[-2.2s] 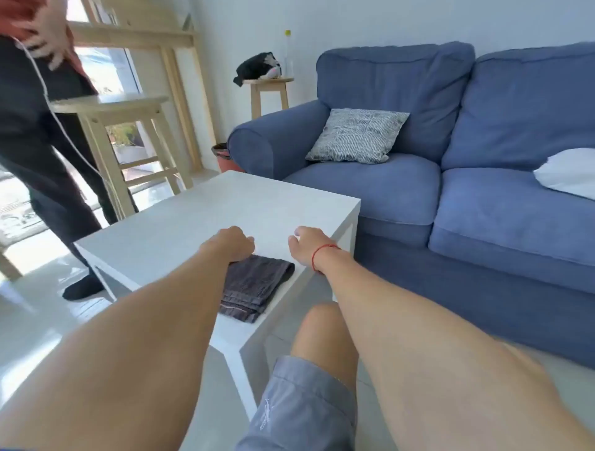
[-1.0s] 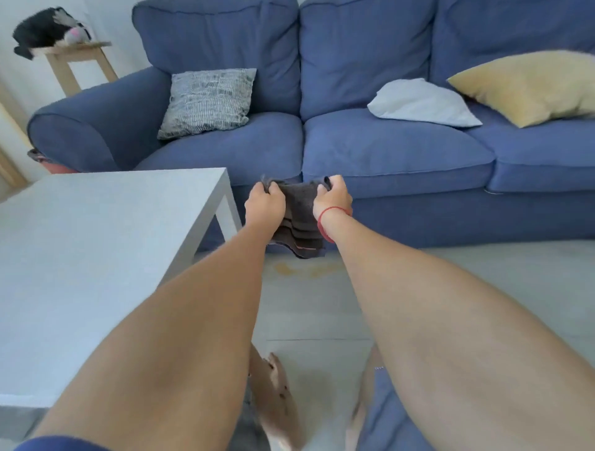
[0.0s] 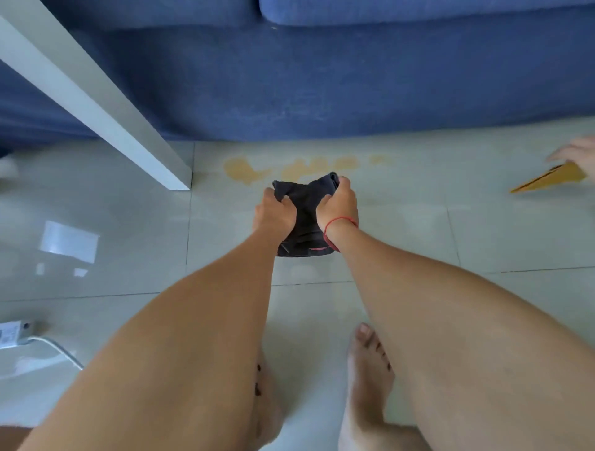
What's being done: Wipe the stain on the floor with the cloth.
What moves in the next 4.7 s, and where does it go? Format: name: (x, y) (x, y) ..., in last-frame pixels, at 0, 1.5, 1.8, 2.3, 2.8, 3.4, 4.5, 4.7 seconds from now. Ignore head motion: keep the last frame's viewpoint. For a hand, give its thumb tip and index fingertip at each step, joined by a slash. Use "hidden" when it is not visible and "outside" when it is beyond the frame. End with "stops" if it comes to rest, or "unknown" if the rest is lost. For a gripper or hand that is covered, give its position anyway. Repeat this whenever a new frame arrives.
dark gray folded cloth: (306, 216) (290, 219) (314, 216) (269, 215) (279, 185) (291, 190) (246, 188) (256, 201)
left hand: (284, 198)/(278, 198) (232, 201)/(214, 190) (219, 202)/(189, 194) (218, 203)/(191, 194) (218, 203)/(191, 194) (199, 202)/(175, 194) (202, 202)/(178, 193) (199, 204)/(184, 199)
right hand: (331, 196)/(339, 179) (270, 221)/(269, 204) (295, 214)/(296, 198) (250, 220)/(247, 205) (256, 183)/(259, 165) (269, 188)/(270, 172) (220, 192)/(220, 176) (238, 208)/(236, 194)

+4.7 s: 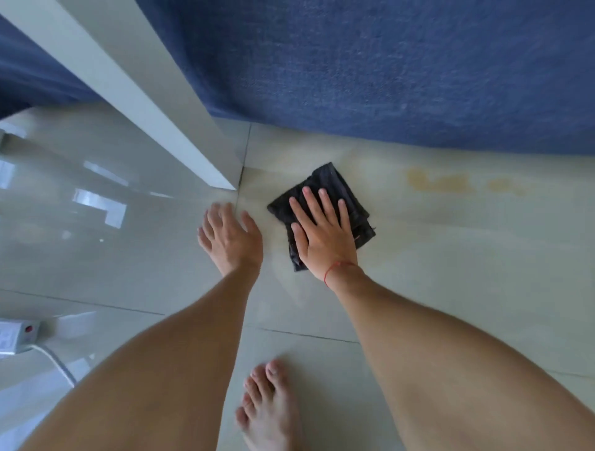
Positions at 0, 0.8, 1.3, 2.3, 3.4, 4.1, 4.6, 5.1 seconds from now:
dark gray folded cloth: (321, 217) (371, 199) (474, 202) (471, 189) (423, 204) (408, 183) (429, 222) (333, 214)
left hand: (248, 212)/(230, 200) (309, 195)/(295, 168) (378, 195)/(361, 165) (372, 194)/(361, 165) (362, 189)/(357, 162) (295, 192)/(281, 165) (274, 214)/(261, 188) (271, 215)/(259, 189)
right hand: (299, 225)/(296, 204) (341, 208)/(344, 183) (452, 196)/(459, 172) (447, 178)/(455, 154) (398, 211)/(393, 188) (383, 176)/(393, 151) (410, 227)/(409, 205) (304, 229)/(303, 206)

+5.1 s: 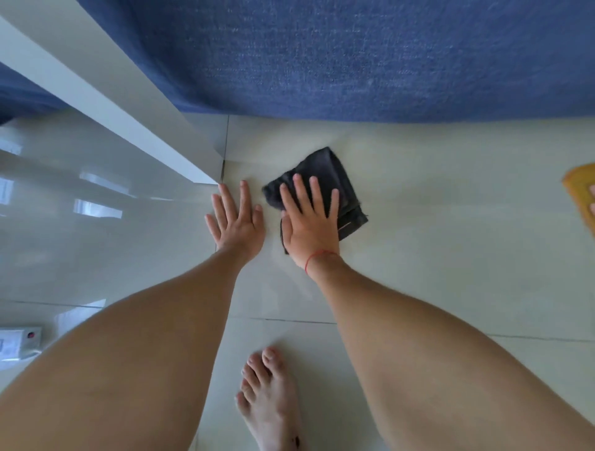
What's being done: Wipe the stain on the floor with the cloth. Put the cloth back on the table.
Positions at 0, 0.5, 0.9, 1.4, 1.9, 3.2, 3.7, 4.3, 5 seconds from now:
dark gray folded cloth: (315, 199) (408, 197) (362, 205) (426, 189) (374, 180) (370, 229) (490, 61) hidden hidden
left hand: (254, 206)/(241, 181) (270, 205)/(254, 179) (294, 192)/(281, 168) (299, 195)/(284, 169) (355, 162)/(330, 179) (358, 211)/(332, 206) outside/(394, 3) unknown
right hand: (287, 216)/(285, 194) (383, 199)/(390, 174) (344, 220)/(338, 196) (399, 182)/(412, 158) (397, 166)/(422, 167) (390, 220)/(399, 218) outside unknown

